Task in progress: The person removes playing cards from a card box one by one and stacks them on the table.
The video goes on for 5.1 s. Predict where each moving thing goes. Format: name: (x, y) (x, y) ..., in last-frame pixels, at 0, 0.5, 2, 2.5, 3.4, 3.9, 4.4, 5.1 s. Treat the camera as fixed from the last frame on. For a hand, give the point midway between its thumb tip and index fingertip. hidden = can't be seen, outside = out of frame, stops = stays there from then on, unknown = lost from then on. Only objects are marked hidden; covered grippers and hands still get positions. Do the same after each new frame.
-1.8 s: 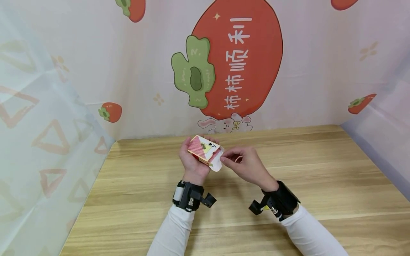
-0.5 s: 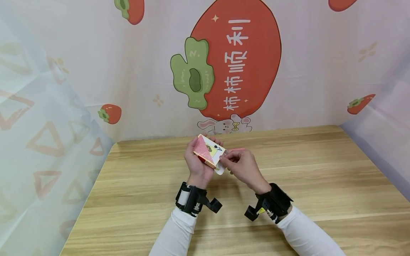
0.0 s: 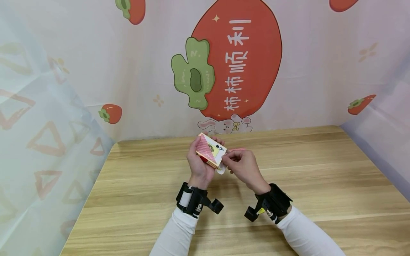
playing card box: (211, 150) (212, 150) (205, 151) (203, 151) (200, 150) (194, 150) (188, 149) (189, 149)
red-backed playing card: hidden hidden (220, 160) (220, 160) (220, 160) (219, 159) (224, 155) (233, 141)
left hand: (200, 134) (201, 134) (194, 138) (192, 139) (190, 138) (184, 138) (178, 138) (178, 138)
right hand: (220, 160) (221, 160) (219, 161) (222, 159) (224, 158) (226, 158) (231, 155) (240, 146)

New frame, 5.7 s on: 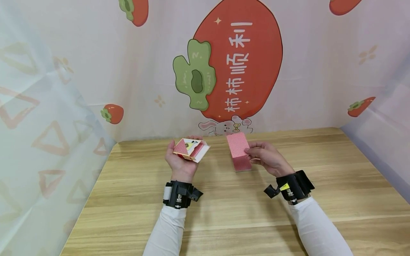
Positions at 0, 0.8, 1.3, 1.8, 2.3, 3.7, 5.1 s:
red-backed playing card: (238, 144) (240, 148) (240, 152) (241, 157) stops
right hand: (243, 151) (244, 154) (245, 158) (246, 162) (246, 165) stops

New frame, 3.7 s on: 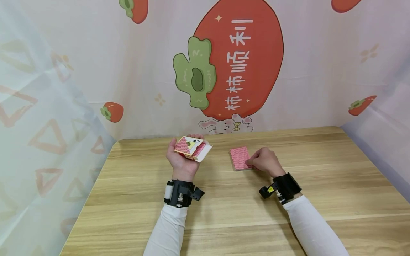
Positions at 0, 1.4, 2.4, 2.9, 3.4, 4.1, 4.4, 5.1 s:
playing card box: (190, 147) (190, 147) (203, 150) (204, 150) (208, 151) (211, 151) (214, 151) (208, 151)
left hand: (180, 137) (179, 137) (192, 137) (195, 137) (198, 136) (202, 135) (204, 135) (198, 136)
right hand: (246, 164) (247, 164) (228, 152) (220, 161) stops

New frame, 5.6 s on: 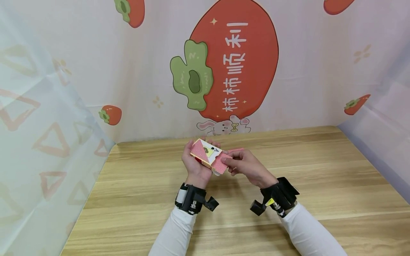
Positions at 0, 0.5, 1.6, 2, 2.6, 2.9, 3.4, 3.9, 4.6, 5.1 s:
playing card box: (206, 153) (205, 153) (201, 152) (197, 151) (192, 150) (189, 150) stops
red-backed playing card: (221, 163) (221, 163) (218, 160) (217, 160) (216, 160) (214, 160) (219, 156) (228, 149) (233, 146) (236, 146)
left hand: (195, 139) (195, 139) (190, 140) (187, 139) (180, 139) (177, 139) (174, 140) stops
right hand: (218, 160) (220, 162) (221, 163) (222, 163) (222, 163) (223, 163) (226, 160) (234, 154) (237, 149) (240, 151)

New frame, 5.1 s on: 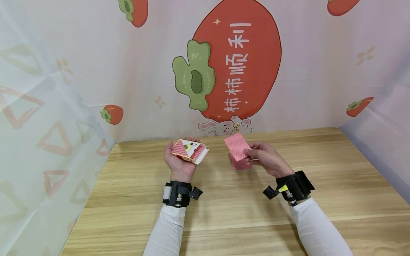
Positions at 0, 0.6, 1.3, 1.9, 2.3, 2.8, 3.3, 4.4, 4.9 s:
red-backed playing card: (238, 146) (241, 150) (241, 151) (242, 153) (242, 156) (241, 158) stops
right hand: (241, 151) (242, 156) (243, 158) (244, 158) (243, 162) (243, 164) (243, 165) stops

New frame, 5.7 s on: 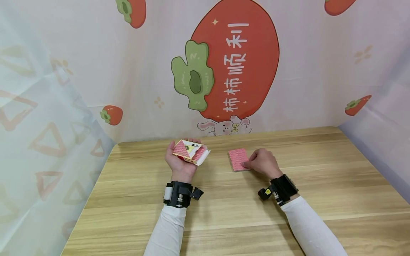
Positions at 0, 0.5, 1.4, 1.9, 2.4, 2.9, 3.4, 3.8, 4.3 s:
playing card box: (189, 151) (188, 151) (193, 151) (200, 153) (203, 153) (204, 153) (208, 154) stops
left hand: (177, 140) (176, 140) (182, 140) (189, 140) (192, 141) (193, 140) (198, 140) stops
right hand: (244, 166) (243, 164) (231, 156) (218, 160) (217, 162) (219, 160) (221, 159) stops

